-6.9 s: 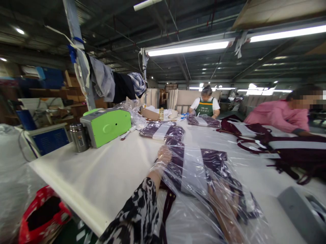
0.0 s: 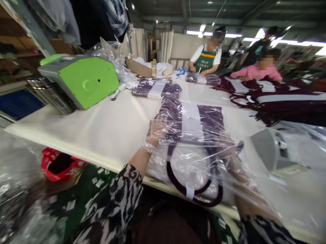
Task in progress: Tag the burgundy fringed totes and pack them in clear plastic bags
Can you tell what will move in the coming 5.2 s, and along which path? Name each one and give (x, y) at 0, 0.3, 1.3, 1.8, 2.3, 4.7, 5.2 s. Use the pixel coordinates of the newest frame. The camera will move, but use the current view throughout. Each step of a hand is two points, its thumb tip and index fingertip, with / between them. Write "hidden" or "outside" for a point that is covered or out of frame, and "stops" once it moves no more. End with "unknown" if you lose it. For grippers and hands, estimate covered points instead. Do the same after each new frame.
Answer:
left hand: (169, 124)/(166, 118) (165, 139)/(161, 127) (173, 185)/(175, 169) (179, 177)/(180, 171) (181, 177)/(184, 171) (108, 195)/(109, 187) (130, 166)/(128, 171)

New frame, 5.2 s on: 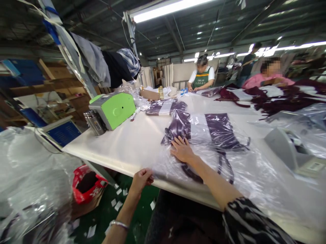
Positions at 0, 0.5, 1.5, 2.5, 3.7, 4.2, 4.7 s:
left hand: (153, 169)/(151, 176) (158, 153)/(155, 161) (154, 162)/(153, 155) (178, 137)/(176, 138) (191, 135)/(190, 137) stops
right hand: (169, 148)/(171, 139) (174, 150)/(170, 145) (175, 165)/(177, 151) (198, 139)/(198, 142) unknown

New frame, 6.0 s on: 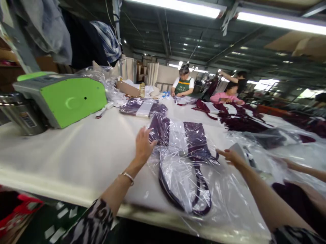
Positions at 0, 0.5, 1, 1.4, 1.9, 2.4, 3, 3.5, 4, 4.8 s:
burgundy totes in a clear plastic bag: (178, 143) (173, 141) (174, 142) (176, 145) (174, 147) (173, 145) (171, 138) (170, 137) (171, 138) (172, 136)
left hand: (155, 140)/(151, 130) (145, 131)/(138, 124) (182, 186)/(186, 182) (178, 205)/(183, 203) (170, 196)/(171, 197) (163, 200)/(167, 201) (159, 177)/(163, 179) (153, 182)/(155, 164) (159, 153)/(161, 148) (162, 143)/(162, 144)
right hand: (215, 150)/(219, 151) (197, 153)/(198, 156) (202, 157)/(203, 162) (206, 229)/(205, 237) (213, 224)/(208, 200) (207, 209)/(201, 204) (171, 145)/(172, 149) (168, 144)/(168, 148) stops

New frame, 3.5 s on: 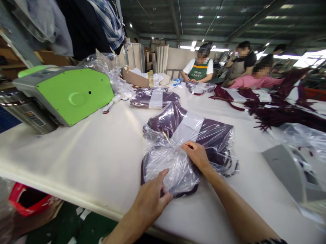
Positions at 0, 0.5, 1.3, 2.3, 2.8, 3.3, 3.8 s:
left hand: (166, 195)/(167, 171) (172, 158)/(174, 151) (175, 143)/(175, 144) (174, 141)/(174, 142) (174, 141)/(173, 143) stops

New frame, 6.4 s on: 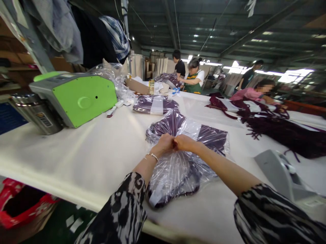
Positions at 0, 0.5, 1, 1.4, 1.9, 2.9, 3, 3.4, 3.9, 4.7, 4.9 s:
burgundy totes in a clear plastic bag: (187, 138) (186, 137) (187, 138) (185, 141) (183, 140) (184, 142) (184, 141) (184, 128) (178, 115) (169, 142) (171, 143)
left hand: (173, 146)/(174, 145) (168, 143)/(174, 138) (168, 142)/(175, 137) (166, 136)/(167, 128) (176, 125)/(173, 120) (170, 124)/(164, 126) (171, 123)/(166, 126) (176, 101)/(172, 99) (185, 117)/(186, 117) (194, 182)/(200, 176) (196, 182)/(199, 182)
right hand: (175, 151)/(175, 149) (175, 151)/(173, 142) (172, 148)/(176, 133) (198, 140)/(201, 132) (209, 139)/(213, 134) (218, 143)/(219, 148) (215, 143)/(216, 147) (210, 140)/(209, 142) (224, 138)/(214, 141) (208, 198)/(204, 189) (211, 198)/(204, 195)

